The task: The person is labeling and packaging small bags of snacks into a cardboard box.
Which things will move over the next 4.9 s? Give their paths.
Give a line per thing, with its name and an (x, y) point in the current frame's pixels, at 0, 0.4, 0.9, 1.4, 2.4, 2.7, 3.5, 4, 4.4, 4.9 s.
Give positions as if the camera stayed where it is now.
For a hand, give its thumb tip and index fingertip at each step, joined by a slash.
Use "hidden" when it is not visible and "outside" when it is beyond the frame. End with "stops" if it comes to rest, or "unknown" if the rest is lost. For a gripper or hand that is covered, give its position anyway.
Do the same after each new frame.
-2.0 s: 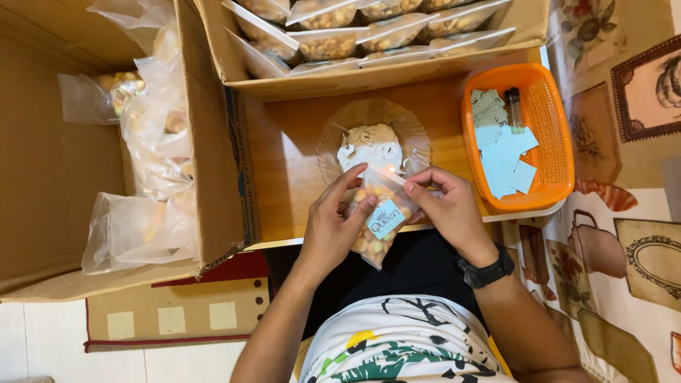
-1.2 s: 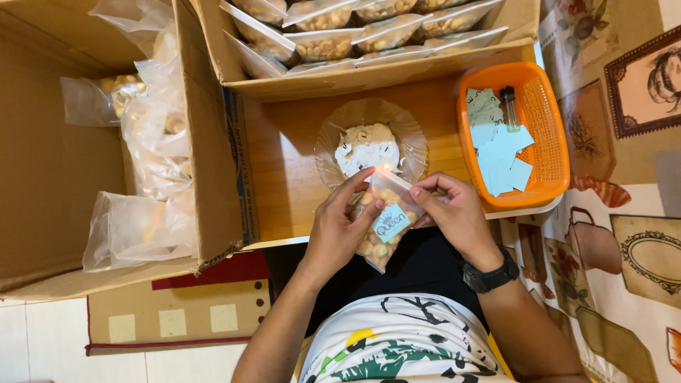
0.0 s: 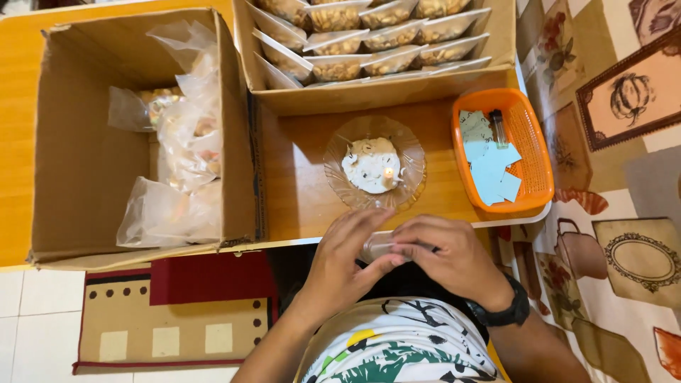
clear snack bag with blue Queen label: (381, 246) (391, 263) (383, 260) (392, 248) (402, 241) (406, 232) (413, 202) (413, 195) (409, 197) (404, 202)
left hand: (404, 260)/(394, 211) (388, 258)/(401, 232) (385, 262)/(390, 218) (392, 257)/(394, 243) (366, 228)/(377, 226) (376, 220)/(386, 213) (378, 195)/(381, 207) (377, 187)/(374, 207) (371, 192)/(370, 210) (365, 202)/(364, 218)
right hand: (392, 246)/(387, 247) (389, 259)/(390, 255) (390, 255)/(389, 251) (402, 246)/(398, 247) (455, 192)/(450, 192) (433, 194)/(415, 188) (418, 160)/(417, 165) (415, 153)/(414, 157) (411, 158)/(409, 160) (402, 164)/(401, 165)

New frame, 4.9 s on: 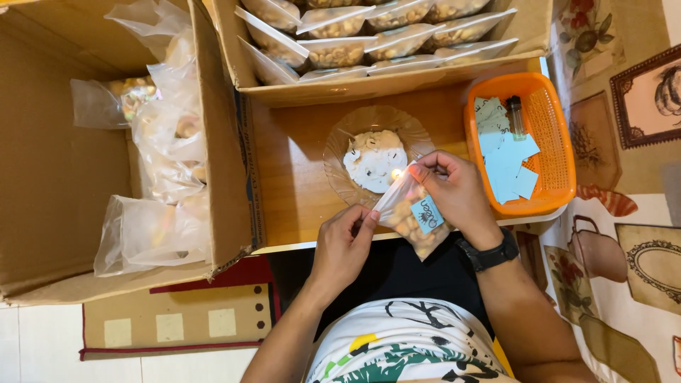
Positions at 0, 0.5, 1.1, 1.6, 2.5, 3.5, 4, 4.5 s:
clear snack bag with blue Queen label: (416, 212) (412, 219) (409, 227) (413, 247) (420, 278) (399, 291) (389, 278) (372, 232)
left hand: (373, 213)/(372, 229) (370, 224)/(369, 242) (368, 234)/(366, 251) (391, 245)/(386, 219) (401, 267)/(420, 264) (393, 275)/(399, 283) (367, 265)/(375, 270) (366, 224)/(343, 176)
right hand: (414, 167)/(412, 167) (406, 174)/(406, 177) (396, 180)/(399, 185) (402, 204)/(406, 205) (413, 245)/(413, 237) (412, 267)/(412, 257) (410, 245)/(408, 246) (404, 198)/(404, 202)

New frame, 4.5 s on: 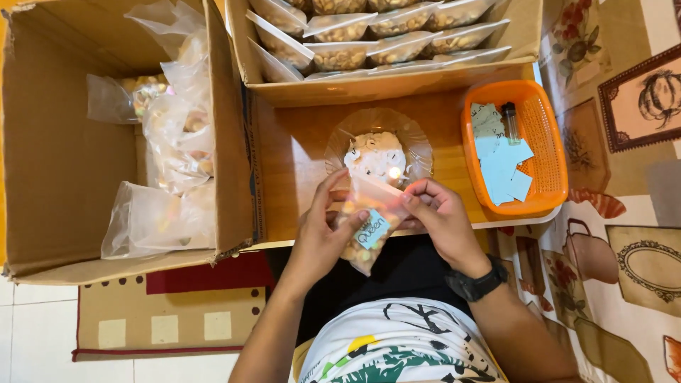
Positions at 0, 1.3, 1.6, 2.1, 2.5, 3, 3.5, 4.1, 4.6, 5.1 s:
clear snack bag with blue Queen label: (370, 224) (377, 213) (381, 214) (387, 218) (392, 221) (399, 226) (405, 247) (399, 270) (394, 265) (394, 245)
left hand: (365, 215)/(343, 170) (378, 199)/(367, 163) (383, 200)/(372, 164) (390, 205)/(380, 168) (392, 209)/(384, 173) (405, 214)/(397, 174) (409, 251)/(400, 204) (403, 266)/(408, 243) (388, 256)/(361, 202) (380, 248)/(380, 242)
right hand: (402, 192)/(402, 197) (413, 186)/(411, 188) (417, 188)/(415, 190) (424, 194)/(422, 196) (429, 198)/(426, 200) (438, 204)/(435, 206) (417, 226)/(417, 208) (399, 258)/(394, 255) (398, 261)/(395, 254) (414, 235)/(414, 241)

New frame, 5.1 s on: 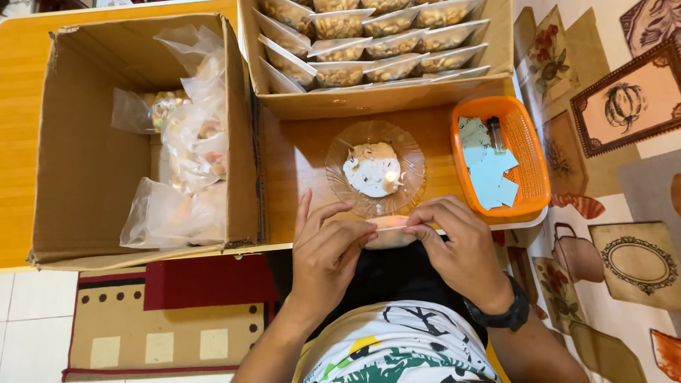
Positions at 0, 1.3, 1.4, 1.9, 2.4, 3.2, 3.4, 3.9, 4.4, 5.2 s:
clear snack bag with blue Queen label: (389, 231) (397, 236) (402, 235) (408, 240) (410, 222) (411, 199) (409, 199) (404, 204) (402, 209) (399, 217)
left hand: (377, 233)/(376, 227) (385, 235)/(364, 197) (383, 238)/(380, 213) (382, 241)/(381, 246) (375, 209)/(382, 215) (379, 197)/(373, 212) (376, 201)/(371, 216) (371, 209)/(367, 222) (368, 217)/(364, 232) (366, 229)/(360, 243)
right hand: (408, 224)/(408, 229) (407, 229)/(410, 223) (411, 229)/(414, 220) (435, 197)/(433, 203) (427, 188)/(422, 192) (411, 160)/(409, 163) (407, 160)/(406, 162) (402, 166)/(401, 168) (397, 173)/(396, 175) (390, 179)/(391, 183)

